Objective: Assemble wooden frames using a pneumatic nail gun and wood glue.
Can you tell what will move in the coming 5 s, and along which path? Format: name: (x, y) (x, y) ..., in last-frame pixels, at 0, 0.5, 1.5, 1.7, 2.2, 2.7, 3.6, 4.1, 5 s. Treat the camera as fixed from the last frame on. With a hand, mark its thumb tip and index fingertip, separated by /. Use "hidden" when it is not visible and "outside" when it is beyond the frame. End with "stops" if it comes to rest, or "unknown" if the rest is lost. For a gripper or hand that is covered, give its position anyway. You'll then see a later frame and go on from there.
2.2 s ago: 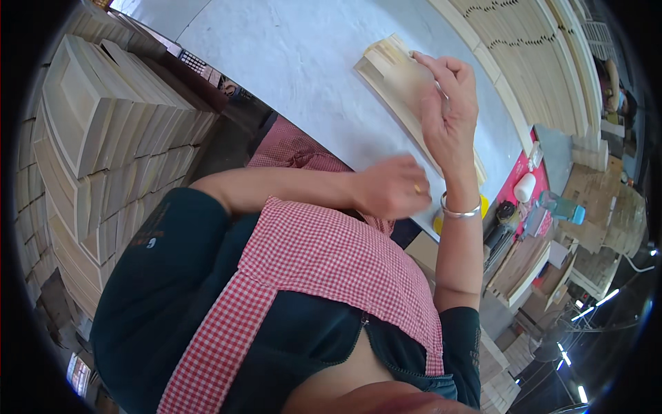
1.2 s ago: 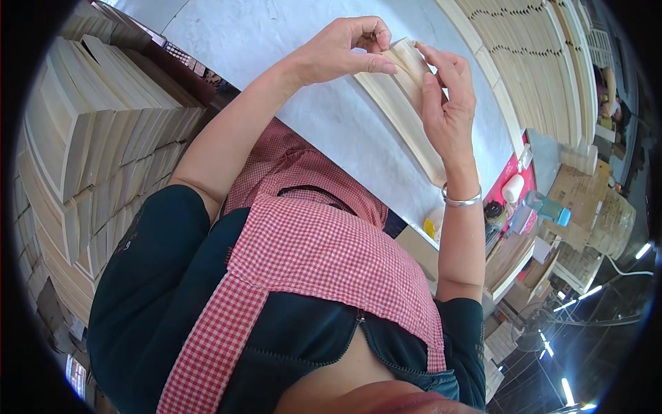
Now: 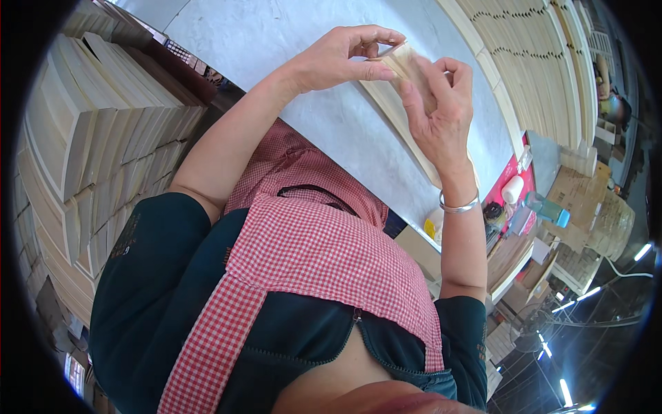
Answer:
rectangular wooden frame: (412, 109) (413, 110) (425, 117) (443, 133) (443, 135) (442, 136) (398, 102) (408, 77) (416, 105)
yellow outer jar lid: (430, 228) (430, 228) (430, 228) (430, 228) (430, 228) (430, 228) (430, 228) (430, 228) (482, 230)
left hand: (385, 77)/(402, 44) (384, 79)/(402, 45) (388, 78)/(401, 45) (385, 76)/(402, 41) (387, 79)/(400, 46) (384, 80)/(399, 45) (358, 71)/(384, 32) (345, 49)/(370, 1) (382, 188)/(418, 181)
right hand: (404, 84)/(410, 57) (400, 88)/(417, 60) (381, 81)/(407, 57) (368, 80)/(391, 52) (368, 74)/(397, 51) (375, 74)/(405, 55) (453, 117)/(468, 99) (512, 209)/(512, 209) (461, 208)/(477, 200)

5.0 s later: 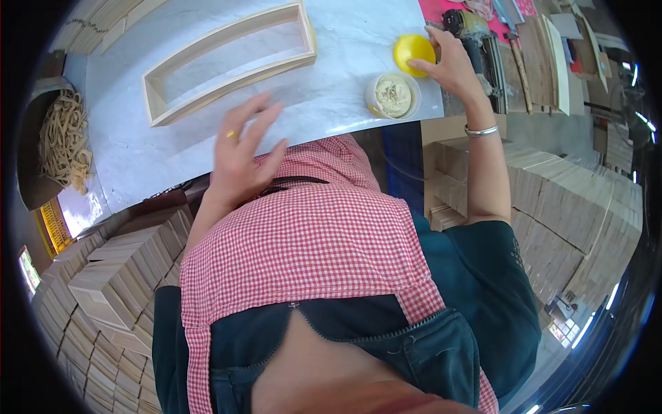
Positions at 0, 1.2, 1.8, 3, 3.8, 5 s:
rectangular wooden frame: (228, 60) (228, 60) (228, 60) (228, 60) (228, 60) (253, 50)
yellow outer jar lid: (414, 55) (349, 44) (411, 98) (397, 48) outside outside
yellow inner jar lid: (414, 55) (400, 89) hidden hidden hidden hidden
small jar of wood putty: (392, 95) (392, 95) (392, 95) (396, 54) outside outside
left hand: (279, 140)/(280, 105) (370, 48)/(366, 31) (408, 112)/(421, 66) (383, 112)/(373, 67) (378, 129)/(387, 104) (178, 107)/(182, 95)
right hand: (420, 55)/(425, 31) (426, 82)/(423, 81) (430, 88)/(427, 84) (403, 40)/(407, 23) outside (357, 39)/(354, 33)

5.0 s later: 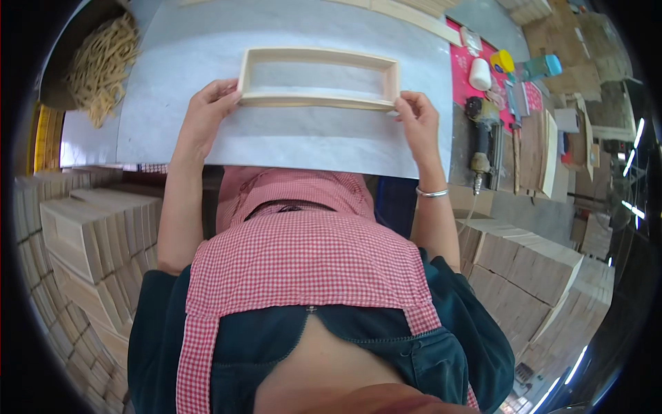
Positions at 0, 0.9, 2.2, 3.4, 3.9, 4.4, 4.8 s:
rectangular wooden frame: (319, 78) (317, 81) (320, 78) (303, 79) (306, 78) stops
white glue bottle with red nozzle: (480, 73) (480, 73) (501, 72) (307, 82) (304, 55) (343, 60) (394, 75)
left hand: (235, 95)/(240, 87) (229, 94)/(233, 84) (238, 102)/(235, 88) (243, 113)/(243, 89) (242, 115)/(243, 90) unknown
right hand: (399, 102)/(398, 96) (392, 94)/(390, 94) (489, 72)/(498, 74) (304, 93)/(326, 59) (300, 65)/(326, 34) (338, 67)/(365, 44) (388, 79)/(415, 64)

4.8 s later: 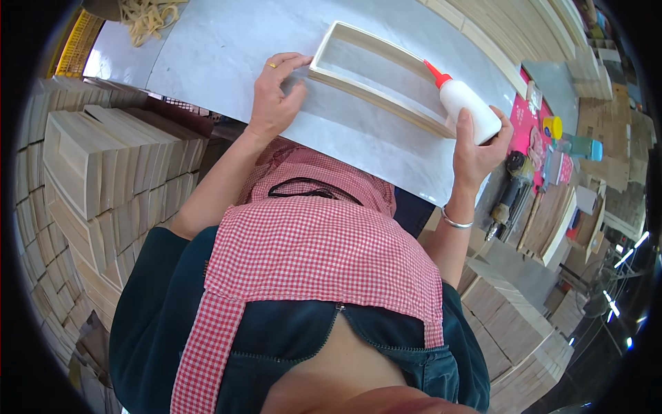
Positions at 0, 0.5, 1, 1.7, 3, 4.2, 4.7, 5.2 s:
white glue bottle with red nozzle: (468, 110) (496, 140) (497, 154) (425, 140) (470, 175) (530, 120) (529, 125) (529, 125)
left hand: (298, 85)/(310, 60) (293, 83)/(307, 59) (291, 81)/(306, 59) (297, 80)/(313, 57) (292, 80)/(309, 58) (281, 85)/(295, 61) (295, 86)/(310, 61) (300, 85)/(316, 60)
right hand: (463, 112)/(491, 109) (491, 141)/(512, 143) (493, 154)/(516, 156) (428, 145)/(453, 133) (468, 178)/(491, 175) (528, 119)/(538, 133) (358, 94)/(352, 57) (348, 111)/(341, 79)

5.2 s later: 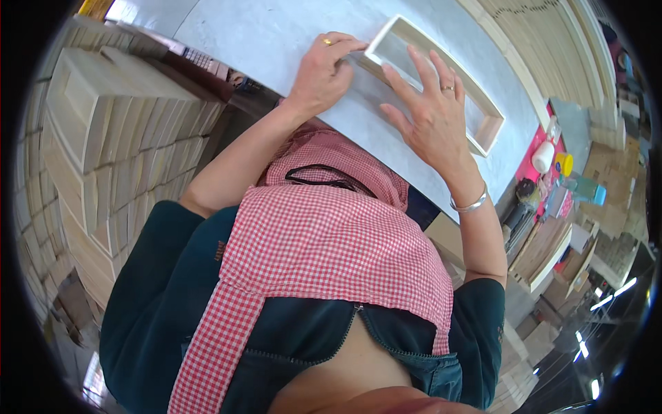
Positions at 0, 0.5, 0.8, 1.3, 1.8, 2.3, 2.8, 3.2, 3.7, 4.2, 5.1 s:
rectangular wooden frame: (434, 83) (442, 89) (442, 89) (442, 89) (442, 89) (418, 103) (416, 98) (409, 94) (421, 104) (419, 101) (411, 98)
thin pale wooden panel: (552, 259) (552, 259) (552, 259) (557, 246) (588, 243) (443, 76) (436, 74) (431, 72) (437, 77) (438, 81) (431, 75)
left hand: (341, 67)/(363, 46) (318, 58)/(333, 38) (305, 57)/(316, 34) (308, 56)/(317, 33) (332, 61)/(341, 35) (356, 58)/(353, 39) (363, 54)/(357, 42) (359, 55)/(354, 44) (355, 52)/(351, 42) (349, 49)/(346, 38) (332, 47)/(331, 34)
right hand: (388, 104)/(389, 71) (541, 171)/(545, 169) (528, 170)/(534, 179) (540, 253)/(534, 268) (561, 247)/(561, 257) (478, 133)/(506, 96) (469, 124)/(492, 91) (463, 123)/(485, 90) (482, 138)/(497, 124) (477, 152)/(480, 149) (473, 151)/(474, 149)

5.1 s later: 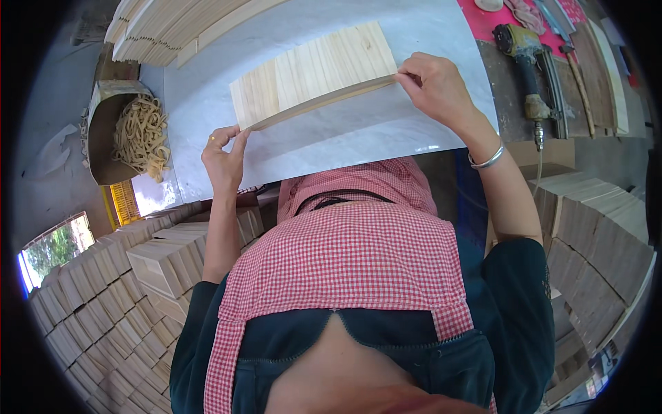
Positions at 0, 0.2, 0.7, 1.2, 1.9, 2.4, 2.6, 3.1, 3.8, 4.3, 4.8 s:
rectangular wooden frame: (321, 102) (319, 103) (324, 100) (327, 99) (328, 101) (326, 101) (322, 102) (325, 100) (338, 101) (345, 101) (328, 107)
thin pale wooden panel: (312, 72) (313, 72) (314, 74) (316, 78) (316, 81) (314, 80) (319, 79) (320, 78) (327, 78) (333, 77) (328, 73)
pneumatic nail gun: (528, 70) (528, 70) (531, 63) (506, 63) (454, 80) (450, 81) (450, 75) (450, 77) (437, 81) (424, 81) (366, 109)
left hand: (245, 135)/(237, 128) (243, 136)/(229, 122) (361, 84)/(339, 63) (372, 87)/(352, 66) (374, 87)/(357, 69) (370, 93)/(352, 69) (329, 105)/(313, 82) (301, 107)/(285, 84) (298, 118)/(279, 99) (310, 117)/(290, 97) (301, 126)/(288, 102)
right hand: (406, 77)/(407, 75) (466, 71)/(475, 46) (529, 76)/(545, 63) (504, 83)/(515, 85) (453, 100)/(470, 109) (446, 100)/(464, 112) (445, 92)/(466, 103) (446, 97)/(460, 101) (437, 100)/(455, 100) (426, 105)/(442, 105) (375, 129)/(391, 113)

